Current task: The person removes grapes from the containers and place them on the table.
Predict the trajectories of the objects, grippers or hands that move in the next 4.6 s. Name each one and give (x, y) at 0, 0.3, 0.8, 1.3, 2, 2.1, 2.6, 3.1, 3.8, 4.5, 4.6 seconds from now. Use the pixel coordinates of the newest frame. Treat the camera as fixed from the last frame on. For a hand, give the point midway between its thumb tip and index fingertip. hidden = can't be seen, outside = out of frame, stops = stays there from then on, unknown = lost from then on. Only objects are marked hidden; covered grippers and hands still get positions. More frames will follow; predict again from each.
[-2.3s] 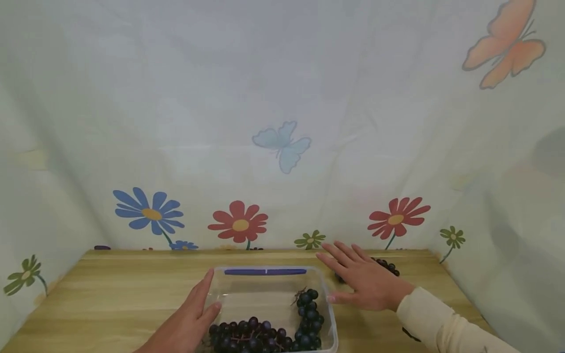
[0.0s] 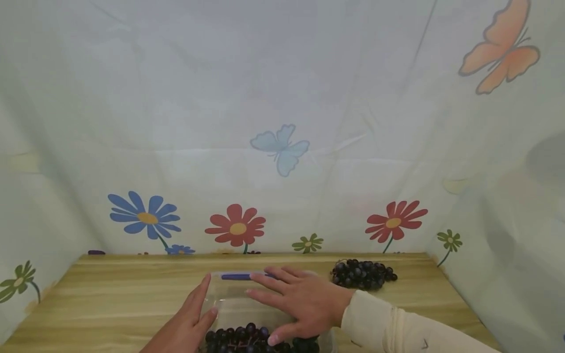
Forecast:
dark purple grape bunch with a long stem: (247, 340) (247, 340) (247, 340) (247, 340) (249, 339) (249, 339) (249, 340) (248, 338) (248, 334) (257, 322) (260, 317)
right hand: (255, 307) (248, 315) (238, 327) (230, 334) (227, 349) (225, 351) outside outside outside (239, 341) (242, 338)

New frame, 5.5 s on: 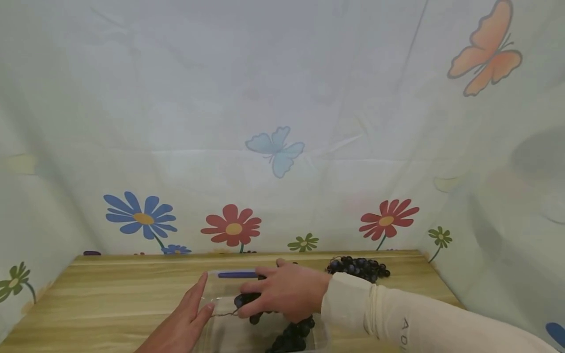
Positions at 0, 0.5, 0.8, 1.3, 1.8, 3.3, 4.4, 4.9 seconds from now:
dark purple grape bunch with a long stem: (275, 297) (284, 289) (281, 283) (273, 278) (279, 273) (313, 268) (330, 265) (340, 266)
right hand: (256, 312) (267, 304) (262, 296) (253, 289) (258, 285) (288, 279) (304, 274) (311, 276)

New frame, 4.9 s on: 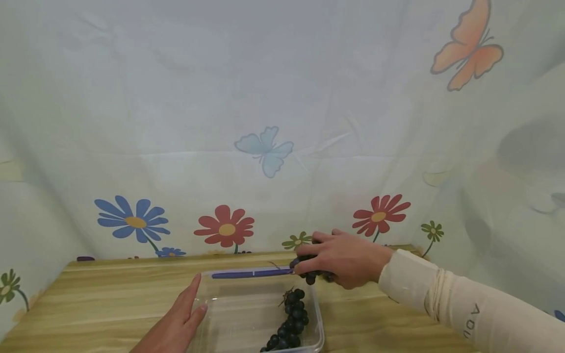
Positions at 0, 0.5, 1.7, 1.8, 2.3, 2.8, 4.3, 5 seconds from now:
dark purple grape bunch with a long stem: (332, 263) (337, 261) (344, 259) (345, 258) (348, 258) (353, 258) (359, 257) (363, 256)
right hand: (303, 274) (307, 274) (315, 270) (316, 270) (320, 270) (323, 269) (333, 266) (338, 263)

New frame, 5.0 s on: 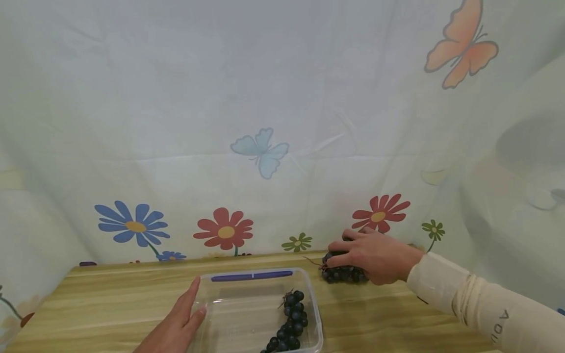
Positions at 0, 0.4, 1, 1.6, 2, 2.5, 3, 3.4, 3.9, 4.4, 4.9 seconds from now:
dark purple grape bunch with a long stem: (362, 257) (365, 257) (368, 255) (372, 255) (372, 255) (374, 255) stops
right hand: (337, 264) (342, 263) (344, 261) (347, 261) (347, 262) (350, 259) (354, 258) stops

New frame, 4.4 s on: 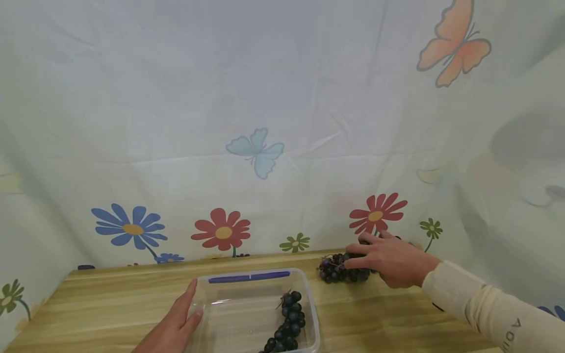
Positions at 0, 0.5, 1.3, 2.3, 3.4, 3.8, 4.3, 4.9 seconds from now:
dark purple grape bunch with a long stem: (375, 258) (374, 259) (372, 259) (371, 262) (368, 268) stops
right hand: (353, 263) (353, 263) (350, 264) (350, 266) (348, 274) (348, 275) stops

